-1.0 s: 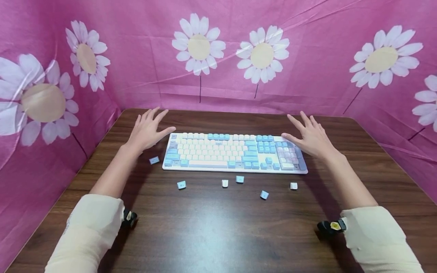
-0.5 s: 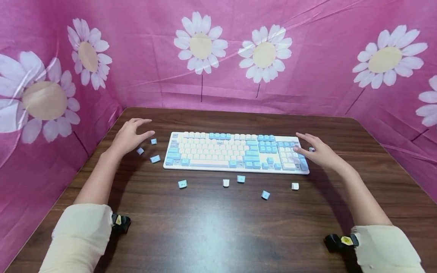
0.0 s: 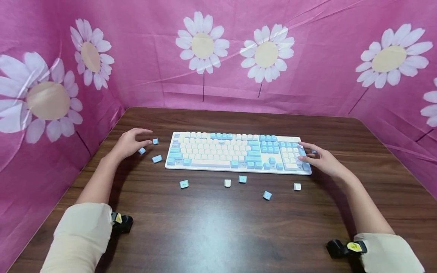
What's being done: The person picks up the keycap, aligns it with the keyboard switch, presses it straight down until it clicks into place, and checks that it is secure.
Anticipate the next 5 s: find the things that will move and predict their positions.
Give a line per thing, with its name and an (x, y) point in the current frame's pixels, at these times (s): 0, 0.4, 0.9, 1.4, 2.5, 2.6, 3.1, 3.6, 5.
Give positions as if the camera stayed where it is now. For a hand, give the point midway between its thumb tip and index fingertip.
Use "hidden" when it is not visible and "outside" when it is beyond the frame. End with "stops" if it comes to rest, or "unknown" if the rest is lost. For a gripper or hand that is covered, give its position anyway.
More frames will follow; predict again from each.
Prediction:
small light blue keycap: (156, 141) (156, 141) (156, 141) (156, 141) (164, 133) (165, 132) (170, 130) (174, 130) (177, 132)
left hand: (152, 137) (156, 140) (157, 141) (157, 141) (166, 132) (167, 132) (172, 130) (175, 130) (179, 132)

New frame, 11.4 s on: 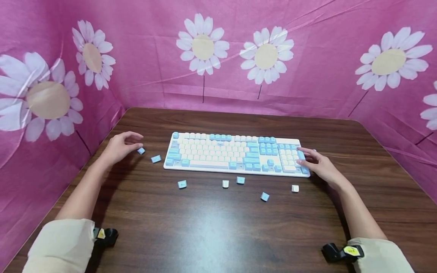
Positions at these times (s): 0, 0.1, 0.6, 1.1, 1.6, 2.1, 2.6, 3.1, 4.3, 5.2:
small light blue keycap: (141, 151) (141, 151) (141, 150) (141, 150) (144, 147) (148, 144) (152, 141) (155, 139) (165, 136) (170, 136)
left hand: (143, 141) (142, 143) (142, 151) (143, 151) (145, 148) (149, 144) (153, 142) (157, 139) (167, 136) (172, 136)

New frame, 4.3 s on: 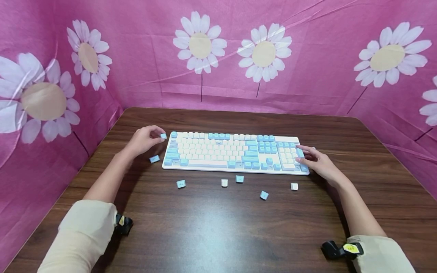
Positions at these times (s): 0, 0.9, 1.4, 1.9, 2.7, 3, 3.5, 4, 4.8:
small light blue keycap: (163, 136) (168, 136) (170, 138) stops
left hand: (165, 136) (170, 136) (172, 138) (173, 139) stops

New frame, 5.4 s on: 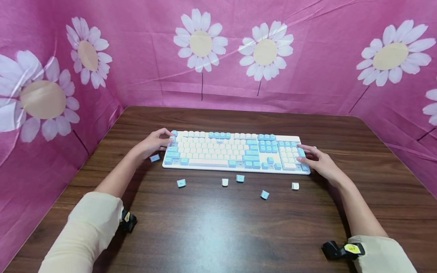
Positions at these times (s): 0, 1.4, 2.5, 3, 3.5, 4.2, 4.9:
left hand: (176, 138) (175, 139) (176, 139) (175, 139) (175, 138) (172, 137) (156, 143)

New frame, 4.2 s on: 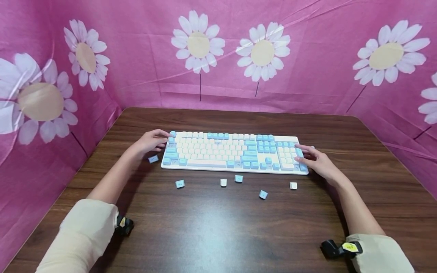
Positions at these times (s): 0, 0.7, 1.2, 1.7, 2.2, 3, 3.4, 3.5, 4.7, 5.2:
wide light blue keycap: (153, 159) (153, 159) (153, 159) (153, 159) (154, 159) (154, 158) (153, 157) (154, 156) (160, 144) (165, 142)
left hand: (170, 138) (155, 144) (154, 159) (155, 161) (154, 161) (154, 159) (154, 158) (154, 157) (160, 144) (167, 143)

